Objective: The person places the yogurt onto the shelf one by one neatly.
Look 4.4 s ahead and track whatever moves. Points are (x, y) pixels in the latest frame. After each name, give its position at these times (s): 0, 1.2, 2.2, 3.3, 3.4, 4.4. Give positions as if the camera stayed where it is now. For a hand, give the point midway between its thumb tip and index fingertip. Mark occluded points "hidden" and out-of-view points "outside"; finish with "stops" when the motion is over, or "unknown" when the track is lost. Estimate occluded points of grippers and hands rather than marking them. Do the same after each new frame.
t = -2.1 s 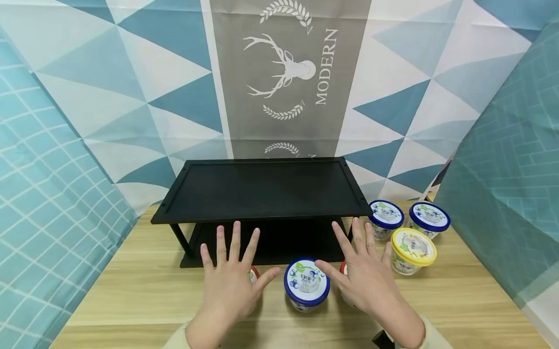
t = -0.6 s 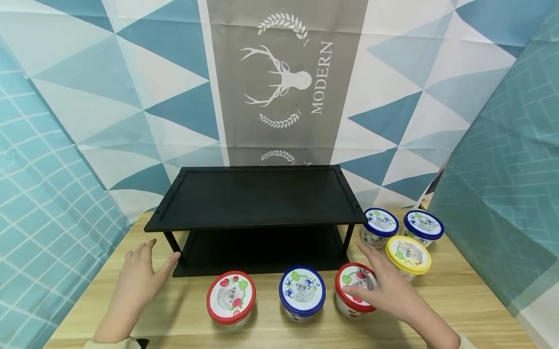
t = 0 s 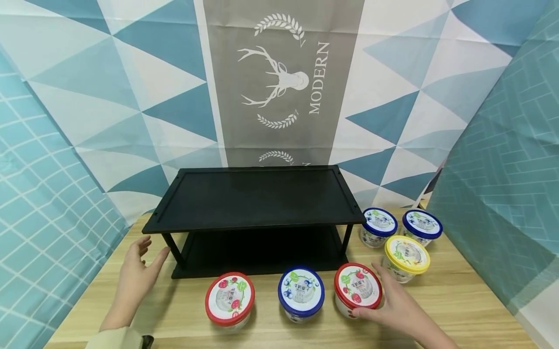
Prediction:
red-lidded strawberry yogurt tub: (357, 291) (356, 287) (355, 287) (369, 270) (370, 269) (370, 251)
left hand: (148, 242) (158, 233) stops
right hand: (361, 288) (359, 297) (354, 294) (369, 276) (370, 275) (370, 252)

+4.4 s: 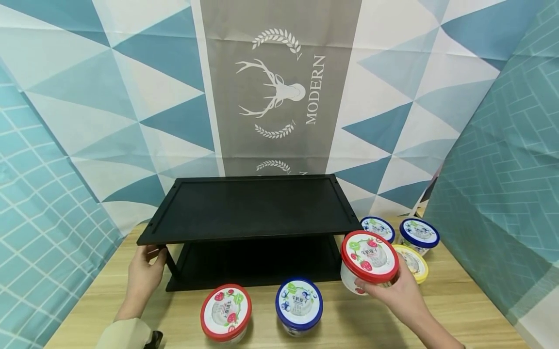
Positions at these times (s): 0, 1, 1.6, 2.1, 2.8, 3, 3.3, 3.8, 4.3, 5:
red-lidded strawberry yogurt tub: (369, 263) (358, 234) (350, 222) (343, 213) (336, 207) (334, 205) (328, 204) (317, 200) (307, 198) (297, 195)
right hand: (368, 262) (356, 232) (348, 219) (342, 211) (334, 205) (333, 204) (327, 202) (316, 198) (306, 197) (295, 194)

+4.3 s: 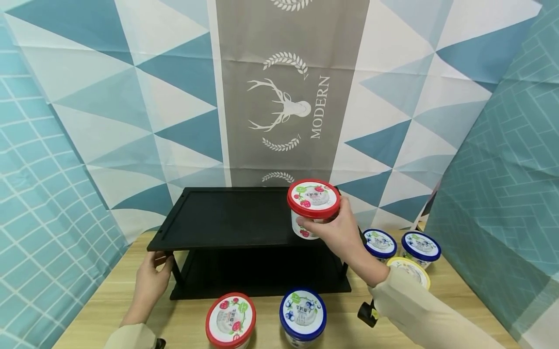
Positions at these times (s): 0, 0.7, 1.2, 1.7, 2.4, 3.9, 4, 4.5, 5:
red-lidded strawberry yogurt tub: (313, 207) (303, 205) (294, 204) (289, 204) (279, 201) (258, 202) (256, 202) (248, 205) (242, 206)
right hand: (311, 207) (301, 204) (292, 203) (287, 203) (276, 200) (255, 200) (252, 201) (244, 204) (238, 205)

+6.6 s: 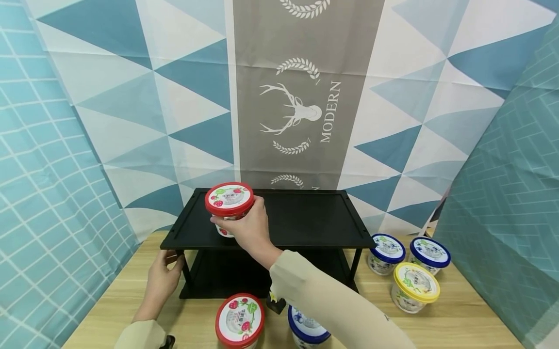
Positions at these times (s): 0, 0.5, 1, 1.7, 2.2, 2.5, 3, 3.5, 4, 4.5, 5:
red-lidded strawberry yogurt tub: (230, 208) (217, 210) (214, 210) (207, 212) stops
right hand: (225, 206) (213, 206) (208, 205) (201, 207) (203, 211) (205, 214) (207, 216) (222, 221) (247, 230) (291, 233) (313, 261)

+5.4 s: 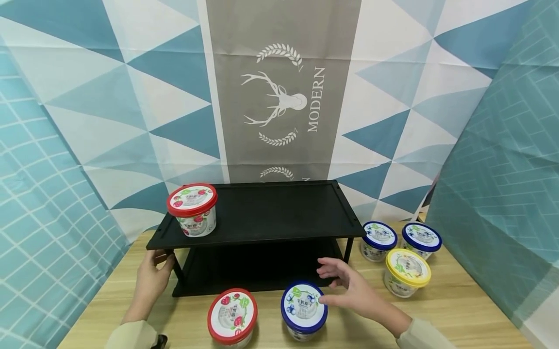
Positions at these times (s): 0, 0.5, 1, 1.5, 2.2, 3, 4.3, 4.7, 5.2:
blue-lidded blueberry yogurt tub: (304, 311) (304, 311) (304, 310) (304, 310) (305, 308) (324, 285) (342, 244) (343, 225) (341, 208)
right hand: (316, 278) (319, 300) (311, 309) (305, 310) (303, 311) (323, 287) (340, 247) (340, 228) (338, 209)

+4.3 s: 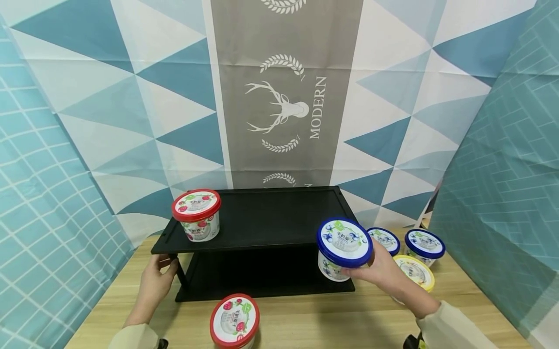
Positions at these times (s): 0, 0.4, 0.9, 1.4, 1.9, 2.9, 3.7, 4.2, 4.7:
blue-lidded blueberry yogurt tub: (343, 249) (344, 231) (342, 213) (339, 210) (334, 207) (325, 208) (313, 208) (305, 208) (295, 209)
right hand: (342, 253) (342, 234) (339, 215) (336, 211) (331, 209) (322, 208) (311, 209) (303, 209) (291, 209)

